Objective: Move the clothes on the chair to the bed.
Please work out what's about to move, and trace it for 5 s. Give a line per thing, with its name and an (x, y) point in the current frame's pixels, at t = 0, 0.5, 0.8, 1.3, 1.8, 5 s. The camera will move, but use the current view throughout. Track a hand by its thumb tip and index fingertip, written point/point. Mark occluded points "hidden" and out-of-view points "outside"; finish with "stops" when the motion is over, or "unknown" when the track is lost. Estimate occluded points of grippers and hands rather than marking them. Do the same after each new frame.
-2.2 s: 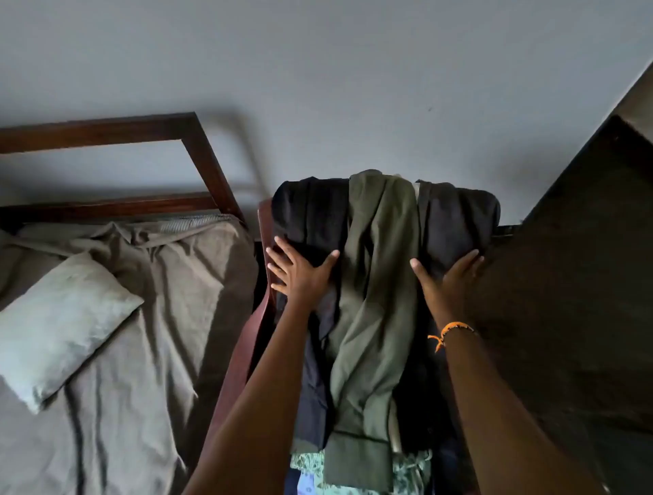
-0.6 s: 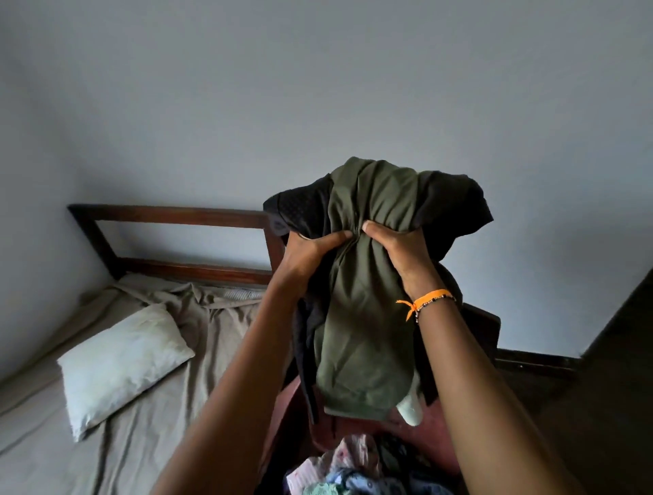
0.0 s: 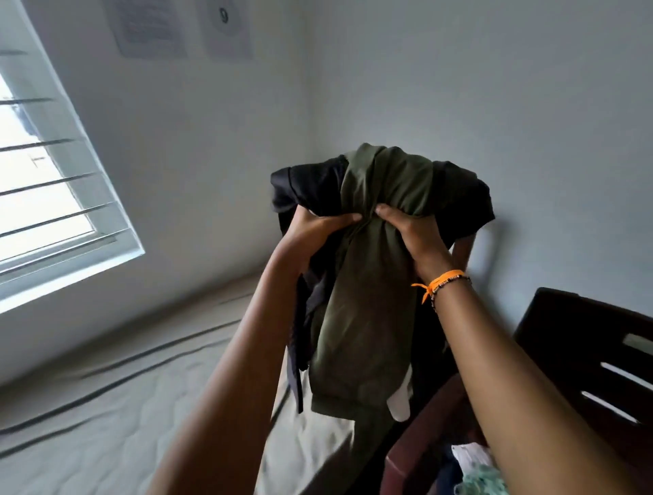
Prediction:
bundle of olive and black trousers: (369, 260) (186, 351) (175, 409) (180, 424) stops
pile of green floral and mixed clothes: (474, 478) (474, 478) (474, 478) (474, 478) (474, 478) (242, 309)
left hand: (360, 220)/(348, 195) (187, 319)/(171, 313) (172, 374)/(157, 385) (250, 387)/(257, 386) outside (211, 319)/(216, 325)
right hand: (369, 210)/(376, 199) (186, 316)/(192, 312) (169, 366)/(191, 374) (250, 380)/(243, 378) outside unknown

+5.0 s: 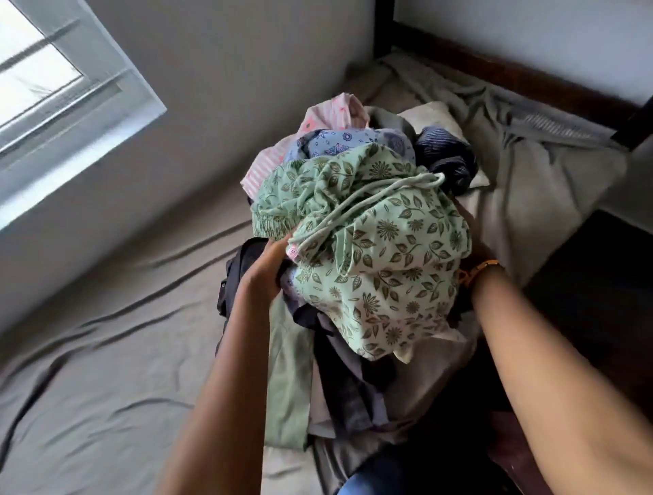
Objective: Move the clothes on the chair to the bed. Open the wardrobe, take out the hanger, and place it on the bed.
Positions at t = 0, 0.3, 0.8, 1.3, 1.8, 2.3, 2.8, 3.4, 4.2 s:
pile of green floral and mixed clothes: (359, 225) (310, 252) (325, 234) (375, 306) hidden hidden hidden hidden hidden
left hand: (305, 234)/(312, 241) (304, 267)/(281, 260) (388, 271)/(353, 246) outside unknown

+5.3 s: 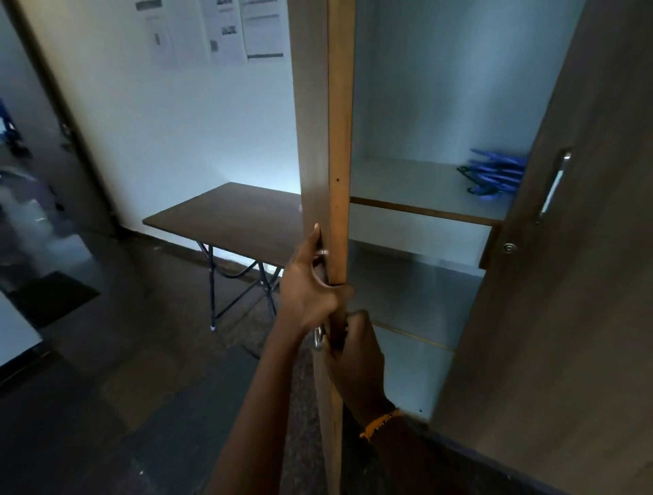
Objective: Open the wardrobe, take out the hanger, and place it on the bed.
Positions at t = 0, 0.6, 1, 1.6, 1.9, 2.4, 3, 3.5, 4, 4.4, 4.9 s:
wooden wardrobe door with padlock: (321, 194) (247, 219) (252, 238) stops
wooden wardrobe door with keyhole: (571, 255) (571, 255) (571, 255) (571, 255) (604, 207) (646, 200) outside outside outside outside outside
left hand: (355, 286)/(326, 232) (136, 282)/(140, 268) (158, 317)/(161, 320) (404, 286)/(410, 289) (468, 260)/(474, 260) (512, 270)/(501, 242) outside outside outside outside (594, 289)/(604, 292)
right hand: (322, 333)/(338, 330) (146, 322)/(174, 300) (178, 321)/(193, 301) (469, 258)/(466, 251) (532, 211)/(543, 203) (542, 219)/(558, 211) outside outside unknown

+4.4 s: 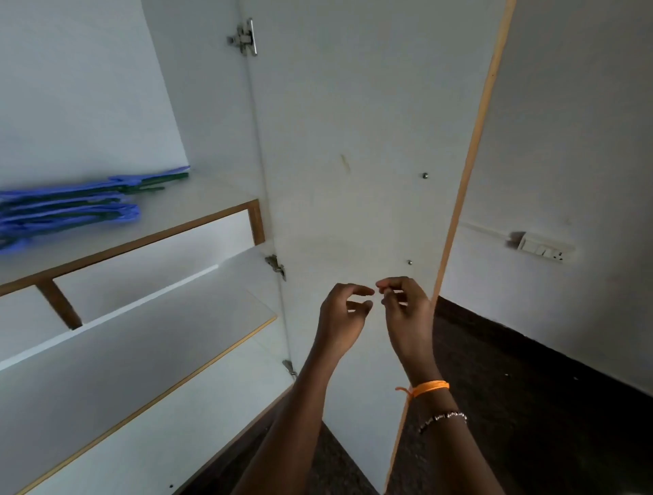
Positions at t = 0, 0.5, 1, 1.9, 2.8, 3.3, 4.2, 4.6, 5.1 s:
bunch of blue and green hangers: (66, 207) (66, 207) (66, 207) (85, 225) (62, 222) (80, 224) (63, 221) (63, 221) (55, 224)
left hand: (368, 300)/(374, 290) (142, 297)/(151, 294) (10, 289)/(22, 284) (53, 208)/(55, 208) (37, 191)/(46, 192) (37, 197)/(38, 194) (50, 198)/(61, 201) (47, 196)/(54, 199) (48, 195)/(62, 200)
right hand: (390, 292)/(379, 283) (157, 298)/(138, 300) (36, 278)/(15, 279) (133, 169)/(145, 168) (33, 187)/(58, 193) (128, 180)/(118, 180) (38, 168)/(33, 165) (52, 173)/(66, 169) (14, 191)/(46, 200)

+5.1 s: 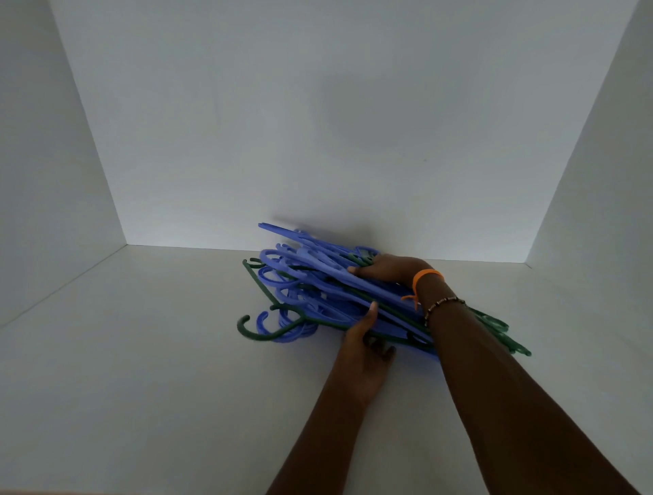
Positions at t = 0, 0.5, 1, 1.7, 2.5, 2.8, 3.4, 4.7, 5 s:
bunch of blue and green hangers: (347, 291) (331, 289) (327, 289) (322, 292) (296, 282) (296, 323) (307, 326) (266, 322) (223, 485)
left hand: (382, 305)/(387, 303) (353, 307)/(368, 294) (357, 310)/(363, 296) (357, 310)/(357, 294) (328, 290)/(326, 269) (316, 332)/(321, 311) (295, 328)/(315, 322) (331, 362)/(323, 323) outside/(293, 483)
right hand: (343, 268)/(362, 281) (337, 279)/(362, 272) (347, 290)/(353, 282) (313, 271)/(340, 277) (303, 264)/(309, 274) (356, 294)/(364, 303) (339, 296)/(354, 302) (341, 325)/(316, 264) (336, 464)/(293, 376)

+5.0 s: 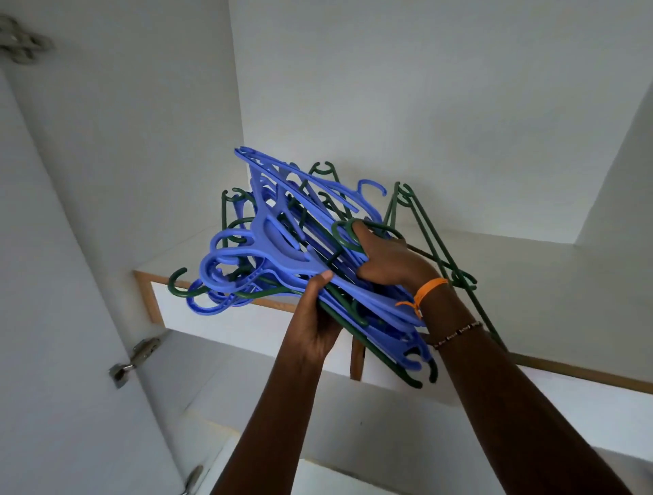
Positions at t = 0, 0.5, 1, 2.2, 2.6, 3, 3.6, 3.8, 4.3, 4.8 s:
bunch of blue and green hangers: (316, 255) (183, 485) outside hidden hidden hidden hidden hidden hidden hidden
left hand: (341, 272)/(343, 261) outside outside unknown
right hand: (364, 266)/(349, 230) outside/(254, 405) outside unknown

